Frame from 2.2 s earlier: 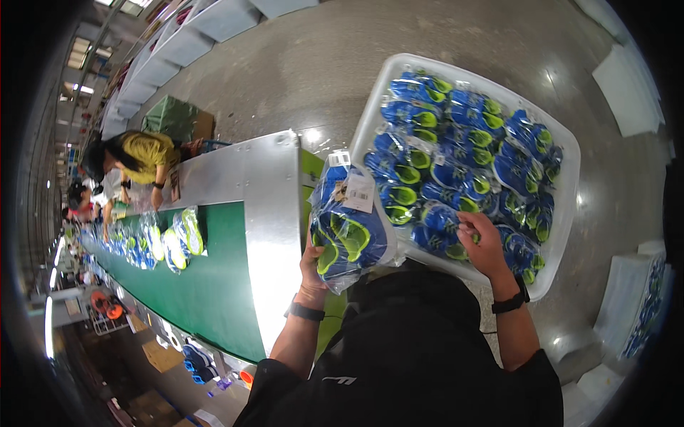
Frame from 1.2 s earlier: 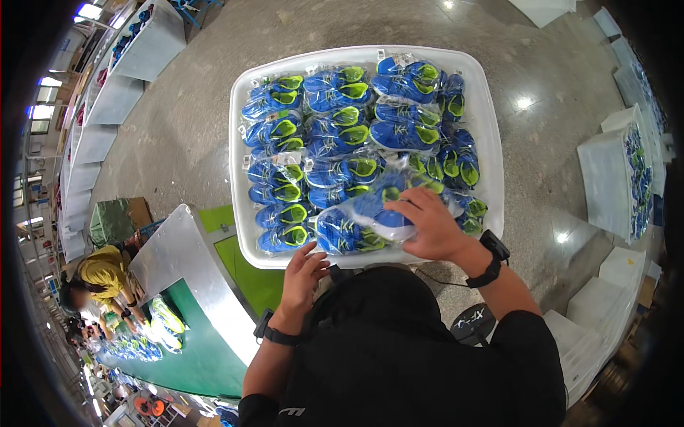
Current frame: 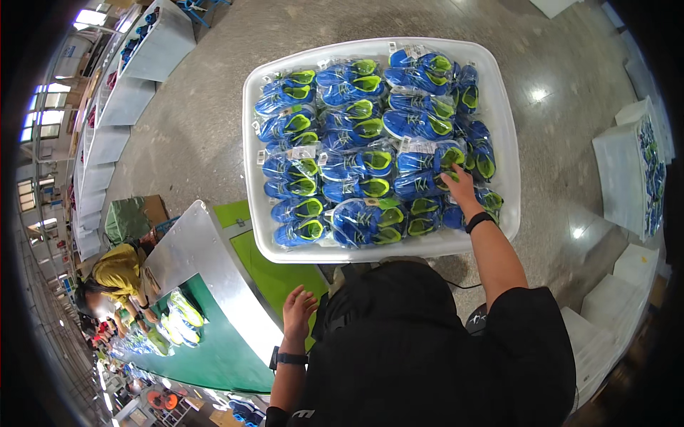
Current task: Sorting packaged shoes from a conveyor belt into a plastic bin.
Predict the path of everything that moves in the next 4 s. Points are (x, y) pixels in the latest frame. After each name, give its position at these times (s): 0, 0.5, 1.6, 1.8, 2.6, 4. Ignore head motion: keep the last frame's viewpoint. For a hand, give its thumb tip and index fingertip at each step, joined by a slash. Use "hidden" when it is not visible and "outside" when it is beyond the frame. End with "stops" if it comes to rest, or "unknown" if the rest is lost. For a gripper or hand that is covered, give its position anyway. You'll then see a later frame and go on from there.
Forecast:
bagged pair of blue and green shoes: (187, 309) (187, 309) (190, 305) (192, 305) (217, 301) (389, 231)
left hand: (303, 293)/(303, 286) (287, 311)/(287, 305) (197, 299)/(194, 305) (208, 296)/(196, 301) (216, 300)/(223, 293) (309, 292)/(314, 280)
right hand: (442, 176)/(454, 163) (453, 199)/(454, 189) (383, 240)/(383, 223) (370, 227)/(370, 211) (354, 228)/(357, 212) (432, 224)/(439, 207)

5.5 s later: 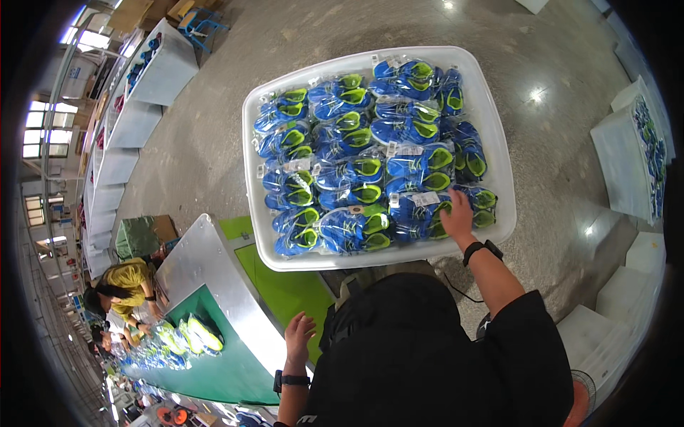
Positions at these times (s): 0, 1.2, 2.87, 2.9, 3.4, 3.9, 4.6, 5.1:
bagged pair of blue and green shoes: (203, 335) (220, 324) (238, 312) (238, 306) (246, 310) (245, 303) (270, 288) (394, 250)
left hand: (304, 318)/(305, 314) (227, 333)/(225, 335) (227, 328)/(231, 326) (228, 326)/(234, 325) (239, 345)/(230, 346) (229, 323)/(230, 321) (242, 313)/(246, 300) (279, 297)/(287, 290)
right hand: (442, 211)/(448, 192) (406, 245)/(407, 232) (383, 280)/(389, 268) (385, 282)/(392, 271) (367, 277)/(369, 268) (367, 268)/(370, 260) (266, 297)/(272, 274) (418, 263)/(424, 240)

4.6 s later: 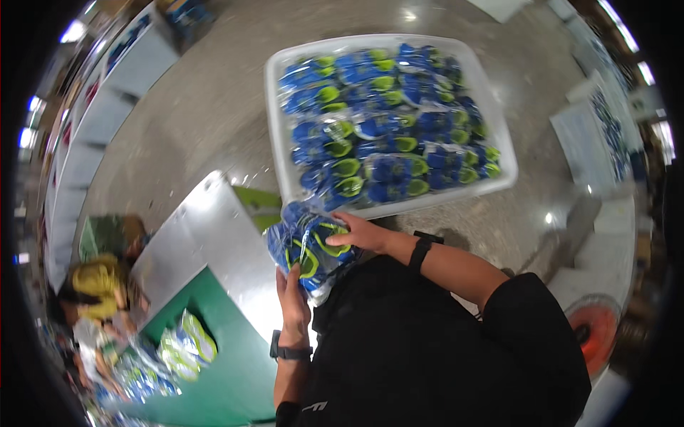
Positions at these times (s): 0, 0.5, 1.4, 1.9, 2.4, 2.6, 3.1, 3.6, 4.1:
bagged pair of blue and green shoes: (310, 246) (453, 179) (485, 150) (483, 150) (481, 149) (490, 149) (492, 158) (493, 157) (497, 162)
left hand: (296, 266)/(295, 252) (344, 239)/(346, 235) (387, 245)/(383, 245) (391, 246)/(386, 247) (394, 242)/(389, 244) (394, 247)/(388, 249) (396, 251)/(390, 252) stops
right hand: (332, 237)/(328, 216) (480, 185)/(472, 173) (505, 155)/(510, 149) (498, 164)/(506, 161) (498, 163)/(501, 165) (514, 159)/(514, 155) (500, 177)/(496, 180) (498, 170)/(496, 176) (489, 176)/(486, 182)

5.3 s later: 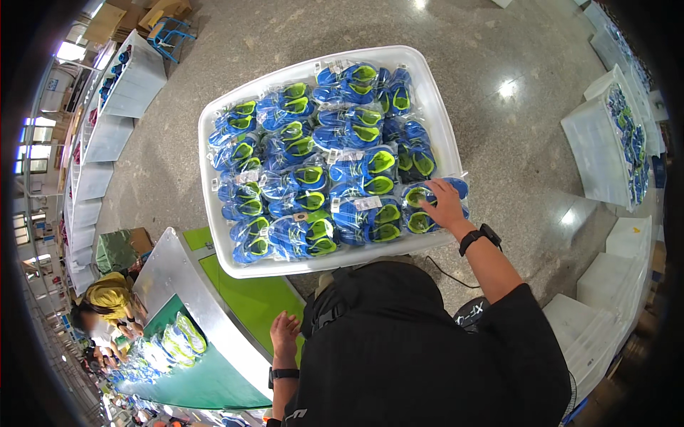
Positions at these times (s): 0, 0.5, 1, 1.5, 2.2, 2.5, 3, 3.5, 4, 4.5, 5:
bagged pair of blue and green shoes: (433, 206) (433, 205) (434, 198) (428, 190) (422, 197) (424, 192) (417, 200) stops
bagged pair of blue and green shoes: (190, 334) (190, 334) (190, 334) (190, 334) (190, 334) (190, 334) (190, 334) (139, 371) (145, 375) (176, 366) (214, 302)
left hand: (283, 314)/(286, 312) (282, 314)/(285, 312) (284, 313)/(286, 310) (283, 320)/(286, 317) (285, 330)/(288, 328) (279, 333)/(280, 331) (249, 324)/(252, 322) (203, 338)/(204, 345) (208, 339)/(199, 351) (225, 340)/(222, 346) (203, 330)/(191, 314)
right hand: (424, 203)/(427, 184) (451, 205)/(471, 197) (457, 201)/(462, 192) (441, 171)/(460, 155) (408, 221)/(411, 196) (410, 219)/(414, 193) (421, 199)/(424, 182) (380, 237)/(382, 220) (395, 231)/(399, 217) (309, 269)/(301, 255) (227, 320)/(220, 292)

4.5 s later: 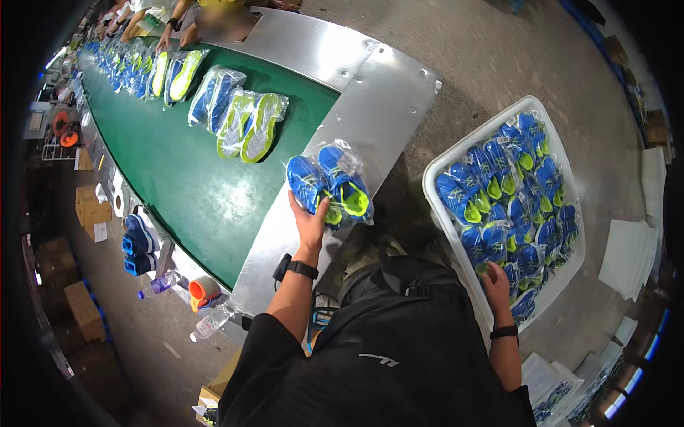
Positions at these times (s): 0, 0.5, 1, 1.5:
bagged pair of blue and green shoes: (329, 187) (482, 216) (539, 285) (569, 297)
left hand: (325, 201)/(293, 190) (453, 231)/(430, 181) (495, 269)/(491, 254) (467, 271)/(454, 262)
right hand: (485, 276)/(490, 263) (487, 264)/(497, 235) (535, 296)/(534, 286) (562, 311)/(559, 307)

